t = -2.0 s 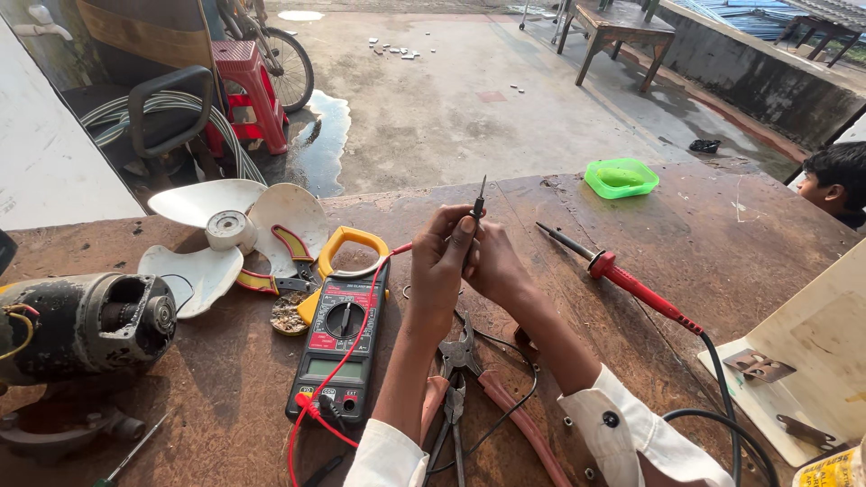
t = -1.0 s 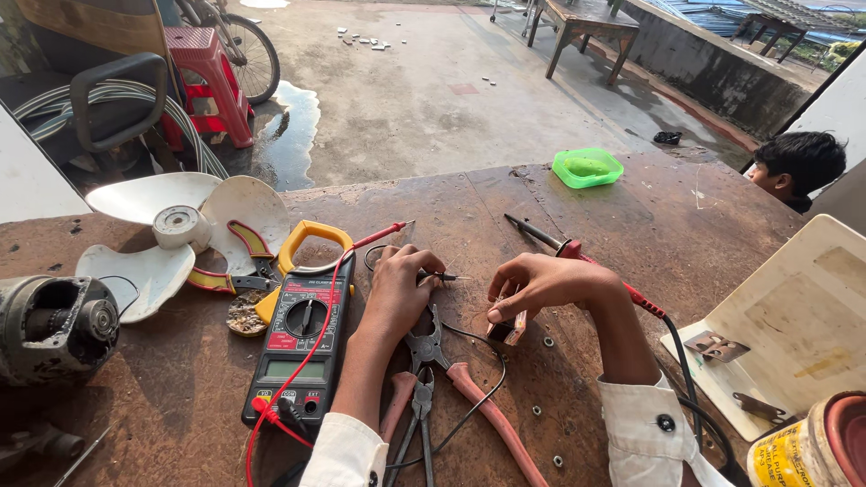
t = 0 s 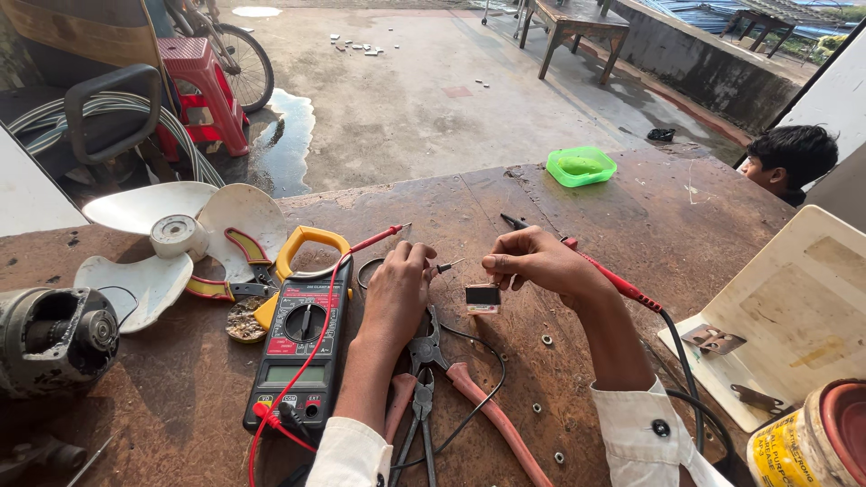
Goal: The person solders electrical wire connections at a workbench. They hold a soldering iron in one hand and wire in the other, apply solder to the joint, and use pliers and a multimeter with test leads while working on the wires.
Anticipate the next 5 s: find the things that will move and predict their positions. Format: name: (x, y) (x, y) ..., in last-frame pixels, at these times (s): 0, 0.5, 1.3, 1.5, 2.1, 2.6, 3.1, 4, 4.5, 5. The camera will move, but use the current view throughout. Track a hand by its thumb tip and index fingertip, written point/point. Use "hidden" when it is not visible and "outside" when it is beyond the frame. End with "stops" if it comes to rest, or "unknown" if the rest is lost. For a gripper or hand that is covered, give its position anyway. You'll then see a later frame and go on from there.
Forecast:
black multimeter test probe: (440, 269) hidden hidden hidden (422, 306) (433, 304) (432, 261) (412, 250) (420, 260) (410, 261)
small box of solder wire: (482, 299) (474, 290) (473, 295) (471, 289) (483, 320) (482, 320) (483, 326) (502, 332) (511, 322) (519, 324)
left hand: (433, 271)/(429, 255) (484, 292)/(466, 244) (484, 296)/(475, 277) (480, 289)/(468, 276) (444, 284)/(415, 252) (434, 318)/(418, 302) (435, 267)/(418, 267) (413, 258)/(404, 254) (418, 273)/(411, 262) (405, 270)/(406, 257)
right hand: (487, 260)/(493, 273) (477, 241)/(477, 254) (522, 196)/(509, 202) (478, 248)/(474, 247) (473, 278)/(478, 286) (493, 323)/(473, 298) (472, 311)/(471, 285) (496, 333)/(475, 290) (499, 312)/(488, 288) (497, 328)/(497, 294)

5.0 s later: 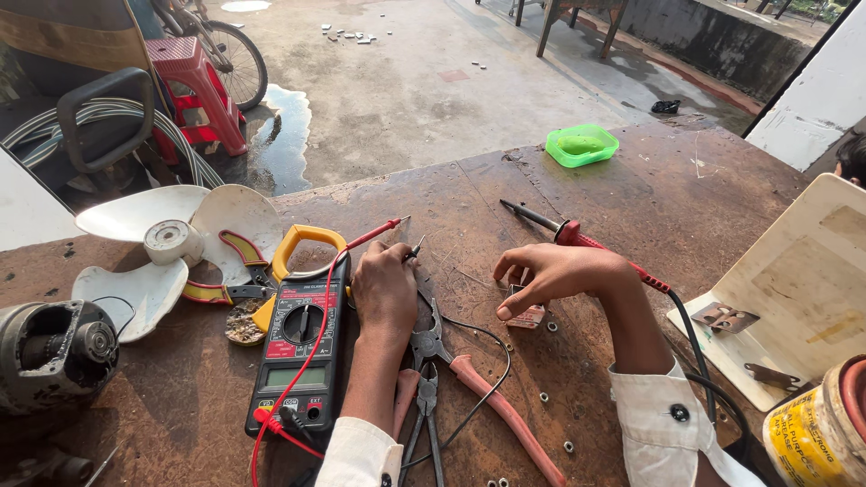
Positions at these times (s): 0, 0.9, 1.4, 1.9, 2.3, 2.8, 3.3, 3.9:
black multimeter test probe: (411, 253) (426, 251) (428, 247) (427, 247) (426, 248) (422, 247) (418, 247) (425, 248)
red-handled soldering iron: (571, 235) (562, 232) (551, 228) (541, 203) (544, 216) (554, 231) (541, 246) (539, 250)
left hand: (407, 262)/(408, 249) (419, 262)/(423, 250) (424, 255)/(418, 245) (421, 254)/(418, 248) (418, 253)/(416, 250) (410, 254)/(411, 246) (401, 258)/(407, 244) (417, 253)/(416, 246)
right hand: (502, 315)/(501, 281) (558, 253)/(572, 238) (565, 253)/(572, 231) (543, 222)/(551, 208) (554, 231)/(563, 215) (561, 249)/(559, 228) (554, 259)/(549, 243) (549, 263)/(547, 247)

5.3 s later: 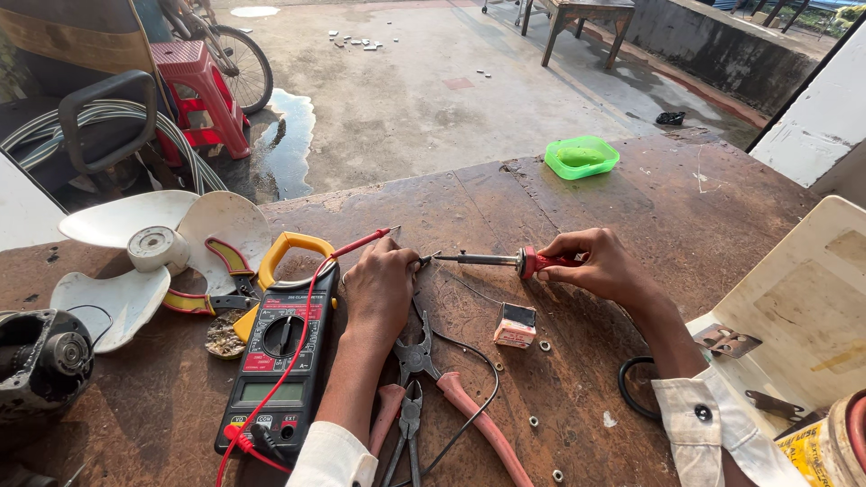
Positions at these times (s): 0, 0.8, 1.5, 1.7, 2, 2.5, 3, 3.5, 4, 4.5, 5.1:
right hand: (542, 275)/(540, 258) (542, 275)/(541, 259) (543, 274)/(542, 257) (544, 274)/(542, 257) (544, 273)/(542, 256) (546, 275)/(545, 259) (549, 274)/(546, 258) (551, 275)/(548, 258) (555, 274)/(551, 258) stops

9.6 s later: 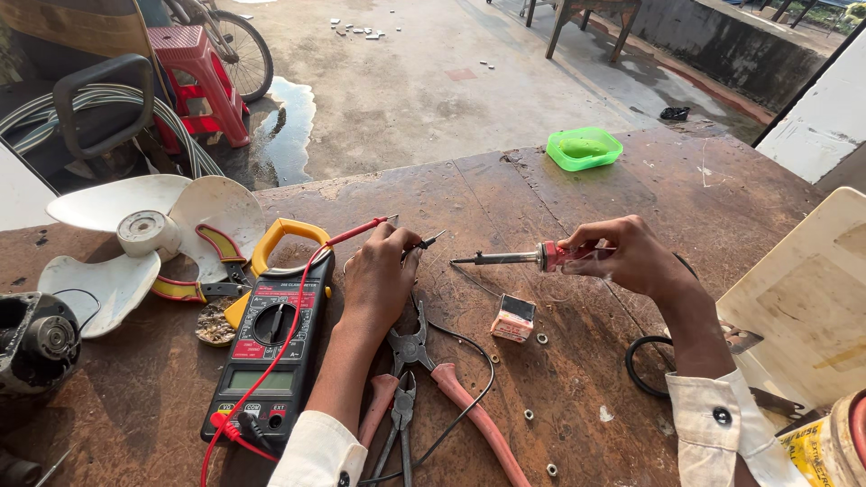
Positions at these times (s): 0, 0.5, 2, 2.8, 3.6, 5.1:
red-handled soldering iron: (549, 256) (554, 250) (553, 237) (555, 238) (556, 236) (569, 231)
right hand: (569, 270)/(562, 249) (570, 264)/(567, 246) (566, 251)/(567, 230) (568, 253)/(569, 232) (569, 252)/(569, 229) (583, 249)/(583, 227)

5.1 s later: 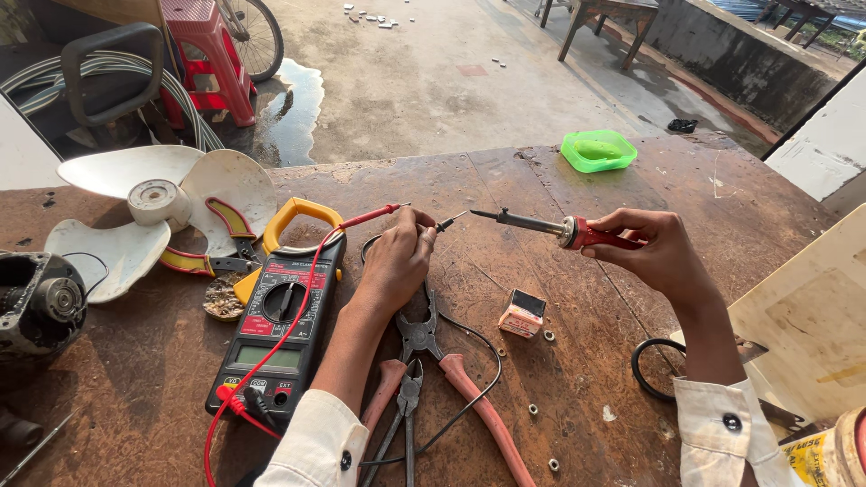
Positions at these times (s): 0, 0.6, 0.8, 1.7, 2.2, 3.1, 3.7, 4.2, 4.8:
black multimeter test probe: (442, 226) (437, 232) (435, 231) (435, 240) (435, 241) (436, 243) (437, 244) (438, 255) (443, 256)
red-handled soldering iron: (576, 233) (572, 252) stops
left hand: (432, 228)/(425, 226) (431, 240)/(426, 237) (431, 240)/(426, 234) (431, 249)/(425, 239) (433, 251)/(426, 239) (434, 254)/(428, 240) (434, 255)/(430, 243) (437, 263)/(437, 251) (438, 265)/(442, 253)
right hand: (589, 252)/(590, 230) (591, 268)/(587, 250) (589, 267)/(585, 249) stops

